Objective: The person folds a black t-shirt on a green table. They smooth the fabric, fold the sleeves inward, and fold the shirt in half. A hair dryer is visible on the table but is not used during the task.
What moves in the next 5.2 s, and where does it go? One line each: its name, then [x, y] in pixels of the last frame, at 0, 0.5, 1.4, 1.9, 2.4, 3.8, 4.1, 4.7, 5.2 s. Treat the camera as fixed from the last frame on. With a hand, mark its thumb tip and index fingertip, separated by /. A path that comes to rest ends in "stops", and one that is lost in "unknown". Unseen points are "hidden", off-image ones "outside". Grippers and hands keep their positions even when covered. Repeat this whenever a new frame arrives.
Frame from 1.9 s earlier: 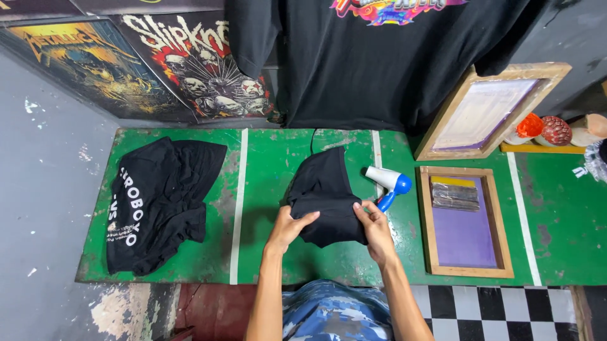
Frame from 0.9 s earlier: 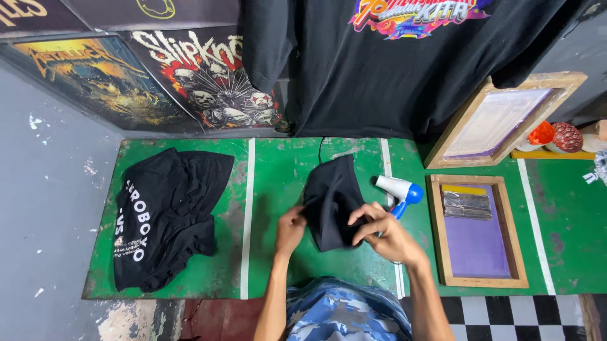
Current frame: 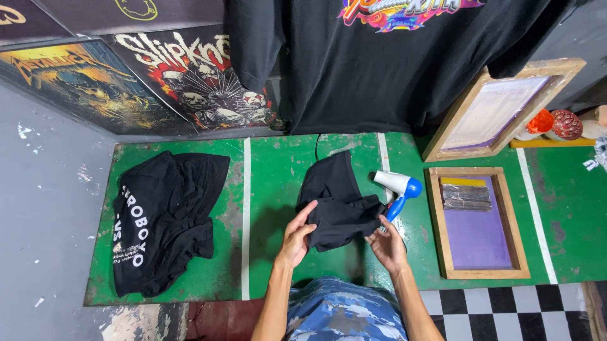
black t-shirt with small arched white lettering: [337, 207] [337, 206] [331, 209] [331, 200] [332, 205] [322, 207] [325, 213] [318, 219] [316, 220]
left hand: [315, 226]/[315, 202] [328, 235]/[329, 205] [289, 229]/[285, 206] [315, 211]/[310, 209] [312, 225]/[306, 201] [298, 227]/[278, 228] [296, 218]/[281, 225] [305, 241]/[289, 230] [299, 241]/[282, 237]
right hand: [383, 221]/[380, 219] [348, 225]/[347, 227] [355, 225]/[363, 230] [309, 245]/[324, 199] [352, 192]/[341, 195] [338, 253]/[342, 229] [326, 265]/[327, 264] [319, 248]/[325, 227] [316, 256]/[320, 244]

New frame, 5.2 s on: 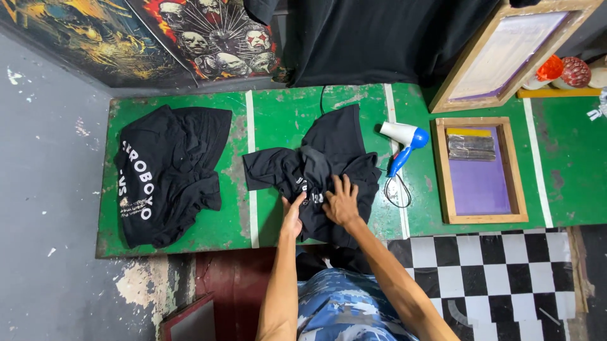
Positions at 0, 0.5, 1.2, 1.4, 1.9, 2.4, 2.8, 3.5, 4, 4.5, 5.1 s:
black t-shirt with small arched white lettering: [322, 173] [328, 182] [335, 239] [347, 261] [345, 243] [357, 229] [364, 216] [333, 201] [329, 160] [324, 165] [335, 179]
left hand: [305, 193]/[288, 191] [326, 198]/[315, 181] [300, 223]/[304, 214] [319, 219]/[317, 217] [294, 208]/[284, 202] [326, 189]/[320, 185] [318, 197]/[296, 187] [305, 187]/[289, 174] [290, 126]/[268, 113] [340, 147]/[328, 134] [340, 131]/[327, 128]
right hand: [323, 207]/[327, 196] [327, 222]/[322, 217] [355, 219]/[359, 207] [356, 254]/[348, 243] [364, 237]/[360, 228] [378, 258]/[358, 239] [418, 188]/[416, 179] [370, 177]/[371, 167] [379, 118]/[379, 106] [312, 193]/[305, 185] [358, 155]/[361, 152]

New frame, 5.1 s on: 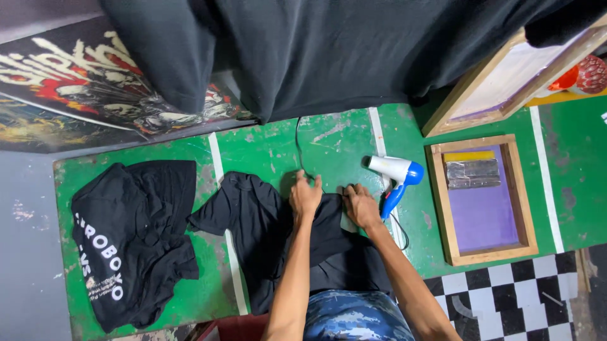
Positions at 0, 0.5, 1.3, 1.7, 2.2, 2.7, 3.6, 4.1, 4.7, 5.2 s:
black t-shirt with small arched white lettering: [318, 244] [307, 229] [307, 229] [307, 229] [307, 229] [307, 229] [306, 231] [303, 253] [313, 249] [322, 238]
blue and white hair dryer: [399, 171] [415, 162] [416, 128] [410, 114] [409, 113] [410, 105] [412, 111] stops
left hand: [318, 178]/[304, 172] [377, 141]/[366, 127] [387, 110]/[384, 105] [384, 101]/[377, 98] [393, 116]/[386, 117] [385, 129]/[388, 119] [338, 193]/[340, 183] [293, 216]/[293, 208] [293, 236]/[280, 227] [291, 216]/[290, 209]
right hand: [344, 199]/[347, 194] [398, 168]/[400, 169] [398, 139]/[402, 139] [389, 132]/[392, 131] [389, 138]/[398, 131] [404, 134]/[413, 120] [396, 166]/[412, 151] [309, 232]/[323, 204] [364, 198]/[365, 200] [344, 229]/[347, 224]

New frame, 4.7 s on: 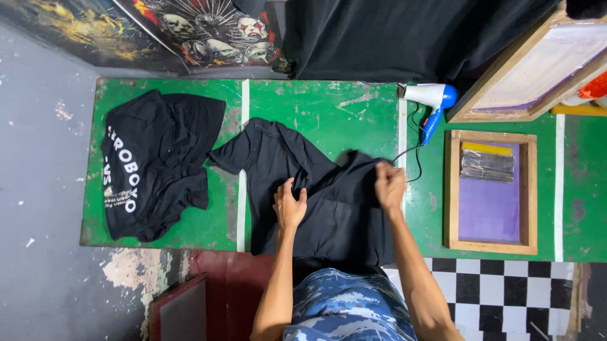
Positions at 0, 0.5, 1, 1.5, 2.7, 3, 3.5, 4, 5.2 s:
black t-shirt with small arched white lettering: [321, 204] [331, 196] [327, 176] [329, 162] [333, 177] [334, 178] [334, 188] [336, 192] [324, 170]
left hand: [303, 190]/[293, 179] [305, 172]/[305, 166] [311, 126]/[300, 107] [304, 101]/[295, 85] [282, 204]/[279, 192] [270, 227]/[251, 220] [252, 229]/[242, 229] [254, 235]/[243, 224] [310, 117]/[307, 104]
right hand: [379, 165]/[378, 169] [354, 191]/[358, 188] [352, 140]/[368, 127] [358, 126]/[375, 110] [388, 191]/[396, 185] [385, 227]/[399, 225] [400, 230]/[410, 231] [416, 232]/[418, 236] [344, 122]/[352, 102]

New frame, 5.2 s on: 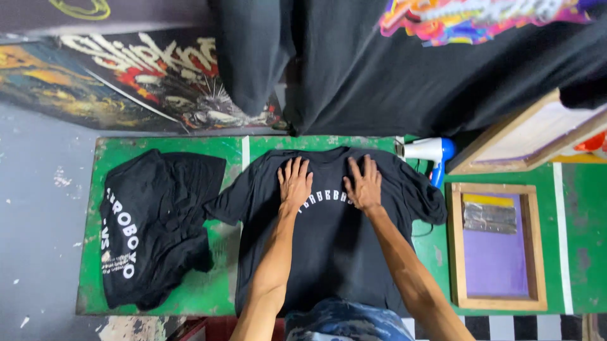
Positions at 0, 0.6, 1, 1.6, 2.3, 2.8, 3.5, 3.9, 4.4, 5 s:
black t-shirt with small arched white lettering: [327, 232] [328, 215] [321, 218] [326, 217] [357, 241] [360, 245] [323, 229] [327, 219] [334, 218] [333, 222]
left hand: [311, 174]/[307, 160] [282, 218]/[274, 212] [274, 250]/[270, 254] [277, 257]/[272, 256] [287, 280]/[292, 283] [318, 304]/[316, 309] [258, 236]/[248, 229] [289, 178]/[277, 166] [294, 174]/[284, 158] [292, 181]/[283, 171]
right hand: [344, 179]/[351, 158] [292, 149]/[297, 141] [280, 134]/[281, 136] [271, 129]/[285, 137] [359, 122]/[362, 138] [358, 114]/[363, 133] [331, 176]/[339, 163] [350, 182]/[366, 164] [353, 185]/[371, 165] [365, 185]/[373, 176]

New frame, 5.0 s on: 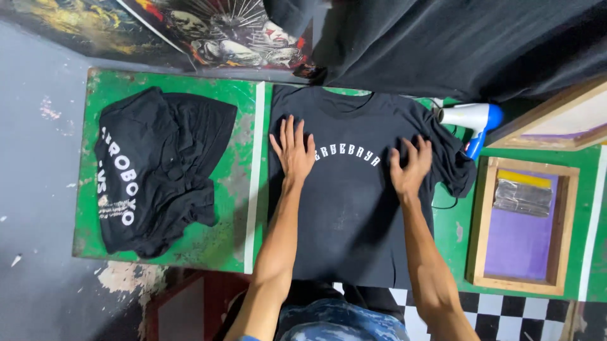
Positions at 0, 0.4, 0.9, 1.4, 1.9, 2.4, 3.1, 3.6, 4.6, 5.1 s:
black t-shirt with small arched white lettering: [351, 185] [350, 182] [349, 195] [354, 201] [370, 211] [369, 194] [367, 193] [356, 195] [353, 180] [351, 178]
left hand: [311, 135]/[302, 121] [276, 231]/[264, 231] [263, 241]/[256, 241] [288, 256]/[266, 241] [330, 281]/[319, 251] [325, 265]/[320, 263] [301, 256]/[295, 249] [285, 228]/[280, 226] [275, 205]/[276, 204] [278, 216]/[268, 213]
right hand: [393, 149]/[404, 139] [420, 236]/[436, 232] [428, 252]/[427, 253] [425, 259]/[433, 259] [323, 239]/[329, 233] [337, 211]/[332, 210] [324, 216]/[328, 213] [303, 208]/[302, 199] [274, 133]/[276, 111] [329, 146]/[331, 135]

